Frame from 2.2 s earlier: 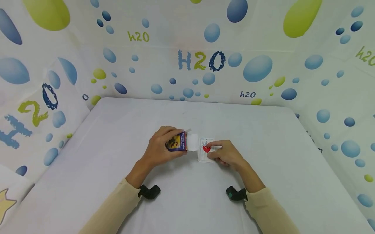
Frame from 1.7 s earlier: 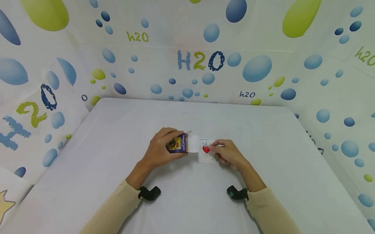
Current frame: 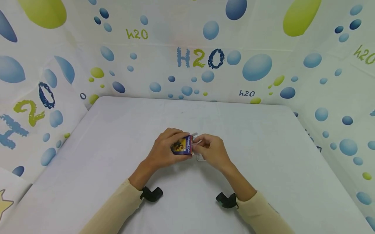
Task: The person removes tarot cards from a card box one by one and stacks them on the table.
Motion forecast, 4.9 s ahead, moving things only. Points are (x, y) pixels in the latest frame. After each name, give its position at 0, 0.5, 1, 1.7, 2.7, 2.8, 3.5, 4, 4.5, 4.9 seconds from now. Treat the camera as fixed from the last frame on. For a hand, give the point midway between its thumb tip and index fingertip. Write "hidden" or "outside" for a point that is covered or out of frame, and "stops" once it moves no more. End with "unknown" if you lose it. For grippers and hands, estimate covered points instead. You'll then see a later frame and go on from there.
purple tarot card box: (182, 145) (183, 146) (184, 146) (184, 145) (182, 143) (182, 143) (181, 142) (179, 140) (178, 139) (177, 138)
left hand: (185, 146) (188, 147) (188, 146) (188, 145) (187, 143) (187, 143) (186, 142) (184, 141) (183, 140) (181, 139)
right hand: (189, 145) (190, 145) (191, 144) (192, 141) (192, 140) (192, 139) (195, 139) (196, 138) stops

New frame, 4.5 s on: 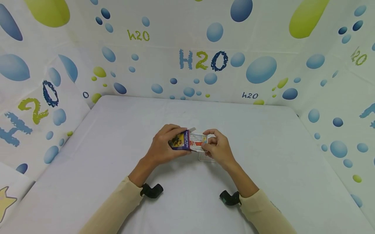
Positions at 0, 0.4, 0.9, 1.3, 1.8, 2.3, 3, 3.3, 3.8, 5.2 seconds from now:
tarot card with red-robed figure: (197, 142) (197, 142) (197, 141) (197, 140) (196, 139) (196, 139) (196, 141) (197, 143) (197, 144) (206, 143)

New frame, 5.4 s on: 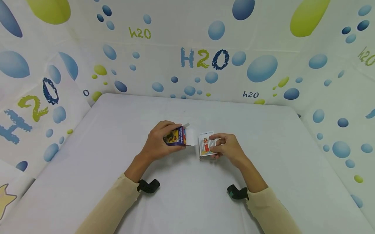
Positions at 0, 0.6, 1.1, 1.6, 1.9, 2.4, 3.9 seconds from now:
tarot card with red-robed figure: (207, 144) (209, 147) (209, 148) (208, 149) (208, 149) (208, 149) (202, 154)
right hand: (205, 144) (206, 147) (206, 149) (205, 150) (205, 149) (205, 149) (192, 138)

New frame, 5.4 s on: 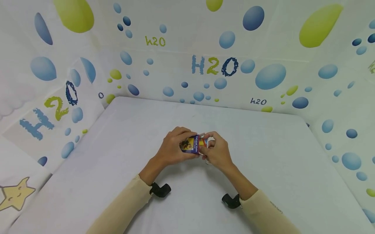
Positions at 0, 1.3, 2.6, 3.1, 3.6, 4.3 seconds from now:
right hand: (197, 143) (204, 140) (205, 147) stops

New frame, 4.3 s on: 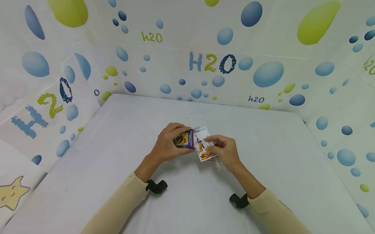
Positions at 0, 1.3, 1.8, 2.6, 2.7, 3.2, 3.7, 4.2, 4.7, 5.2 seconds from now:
tarot card with orange and blue figure: (205, 144) (212, 148) (214, 149) (213, 150) (213, 150) (213, 151) (213, 151) (211, 151) stops
right hand: (202, 144) (209, 146) (210, 149) (209, 150) (209, 150) (210, 147) (205, 145) (202, 150) (202, 153) (202, 158)

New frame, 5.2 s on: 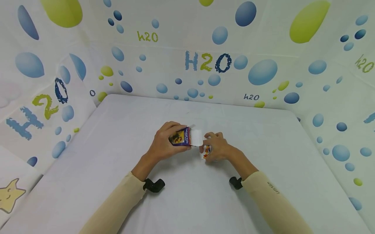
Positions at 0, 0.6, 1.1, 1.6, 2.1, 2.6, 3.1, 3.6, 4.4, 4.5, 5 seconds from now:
right hand: (199, 157) (200, 157) (205, 142) (202, 132) (191, 134) (188, 137) (190, 138) (191, 139) (190, 135) stops

